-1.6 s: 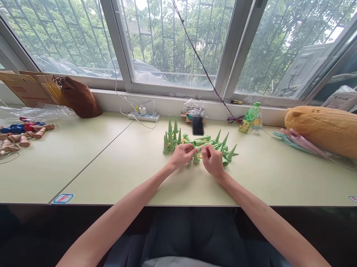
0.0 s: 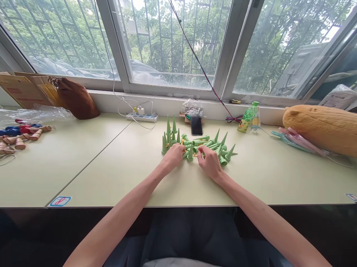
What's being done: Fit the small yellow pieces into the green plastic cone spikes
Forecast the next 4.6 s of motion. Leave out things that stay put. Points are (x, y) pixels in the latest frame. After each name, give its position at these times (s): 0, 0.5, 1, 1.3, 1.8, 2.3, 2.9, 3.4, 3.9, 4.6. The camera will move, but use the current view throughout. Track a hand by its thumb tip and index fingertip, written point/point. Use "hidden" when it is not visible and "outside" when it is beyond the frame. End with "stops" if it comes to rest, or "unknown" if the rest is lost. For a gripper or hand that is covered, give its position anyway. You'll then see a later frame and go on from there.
green plastic cone spike: (190, 154) (190, 154) (190, 154) (190, 154) (190, 154) (190, 154) (190, 154) (190, 151) (185, 144) (185, 143)
small yellow plastic piece: (196, 155) (196, 154) (195, 154) (194, 151) (195, 146) (196, 147) (199, 147) (200, 147) (197, 147) (196, 148)
left hand: (187, 152)/(186, 155) (184, 152)/(184, 156) (188, 140)/(188, 141) (189, 141)/(189, 141) (195, 147)/(195, 147) (198, 151)/(196, 148) (190, 140)/(182, 149) (195, 148)/(187, 156) (189, 141)/(184, 151) (190, 141)/(184, 151)

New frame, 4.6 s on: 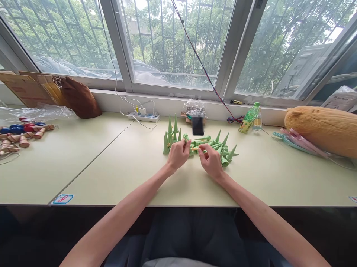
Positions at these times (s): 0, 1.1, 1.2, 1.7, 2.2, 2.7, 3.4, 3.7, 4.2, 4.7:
right hand: (199, 150)/(198, 149) (197, 151)/(194, 151) (197, 151)/(194, 152) (197, 150)/(195, 152) (196, 151)/(197, 160) (195, 152)/(195, 156) (195, 153)/(197, 160) (193, 155)/(194, 155) (195, 154)/(200, 163) (193, 156)/(196, 159)

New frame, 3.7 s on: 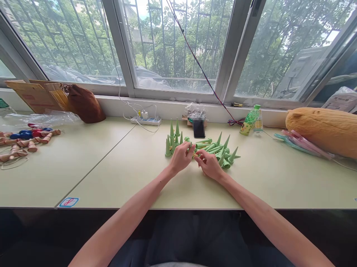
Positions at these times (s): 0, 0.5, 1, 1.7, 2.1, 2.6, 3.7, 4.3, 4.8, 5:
green plastic cone spike: (189, 148) (191, 150) (191, 150) (191, 150) (191, 151) (193, 151) (193, 155) (196, 157) (256, 117) (238, 135)
left hand: (195, 146)/(189, 154) (197, 149)/(191, 156) (197, 149)/(189, 155) (196, 149)/(188, 155) (197, 150)/(188, 156) (197, 149)/(188, 156) (194, 145)/(195, 152) (194, 152)/(200, 156) (202, 139)/(201, 142) (207, 137)/(207, 140)
right hand: (195, 157)/(196, 157) (197, 156)/(202, 165) (195, 158)/(198, 161) (194, 159)/(197, 163) (195, 160)/(201, 164) (195, 159)/(203, 165) (191, 162)/(197, 163) (193, 162)/(197, 166) (248, 120)/(249, 127) (236, 131)/(237, 137)

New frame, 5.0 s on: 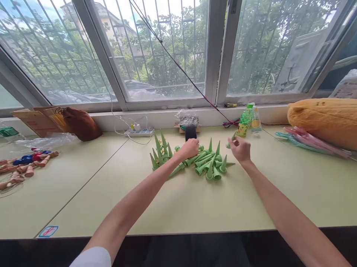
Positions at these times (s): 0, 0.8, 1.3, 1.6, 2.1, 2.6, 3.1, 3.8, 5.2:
green plastic cone spike: (232, 140) (216, 150) stops
green plastic cone spike: (210, 146) (210, 146) (210, 146) (209, 144) (200, 143) (182, 169) (175, 172) (177, 168) (171, 166)
left hand: (199, 146)/(200, 148) (202, 154)/(203, 151) (203, 152)/(203, 150) (211, 149)/(212, 146) (204, 143)/(205, 146) (189, 166)/(185, 174) (184, 166)/(181, 176) (185, 164)/(179, 172) (180, 161)/(176, 170)
right hand: (229, 137)/(231, 142) (217, 151)/(215, 153) (213, 154)/(214, 157) (217, 153)/(215, 155) (216, 154)/(214, 154) (214, 154)/(213, 153) (220, 148)/(220, 150) (235, 167)/(232, 170) (178, 160)/(183, 162)

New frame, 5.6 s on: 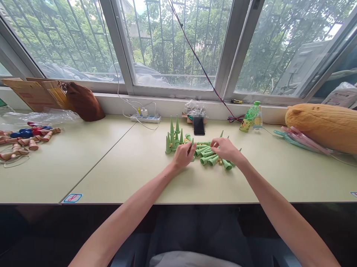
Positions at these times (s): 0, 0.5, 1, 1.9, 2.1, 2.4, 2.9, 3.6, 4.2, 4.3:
green plastic cone spike: (191, 147) (192, 147) (193, 148) (194, 148) (194, 148) (193, 147) (188, 140) stops
small yellow plastic piece: (220, 162) (220, 162) (218, 159) (218, 159) (219, 157) (212, 153) (200, 146) (198, 148) stops
right hand: (213, 149)/(211, 150) (221, 160)/(218, 159) (220, 159)/(217, 157) (221, 159)/(218, 158) (224, 159)/(220, 158) (214, 149)/(212, 149) (202, 146)/(201, 146) (199, 147)/(199, 148) (197, 149)/(197, 147) (196, 150)/(197, 147)

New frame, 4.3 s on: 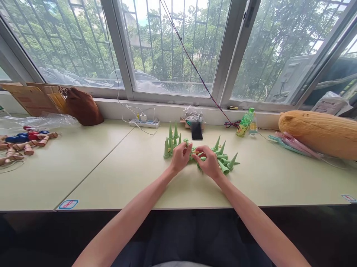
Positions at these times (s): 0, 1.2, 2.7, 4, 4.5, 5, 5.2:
green plastic cone spike: (187, 145) (189, 147) (193, 151) stops
left hand: (193, 145)/(188, 153) (194, 148)/(189, 156) (198, 156)/(199, 148) (194, 153)/(194, 145) (193, 153)/(195, 147) stops
right hand: (194, 154)/(195, 152) (196, 151)/(197, 156) (201, 148)/(199, 150) (199, 151)/(196, 146) stops

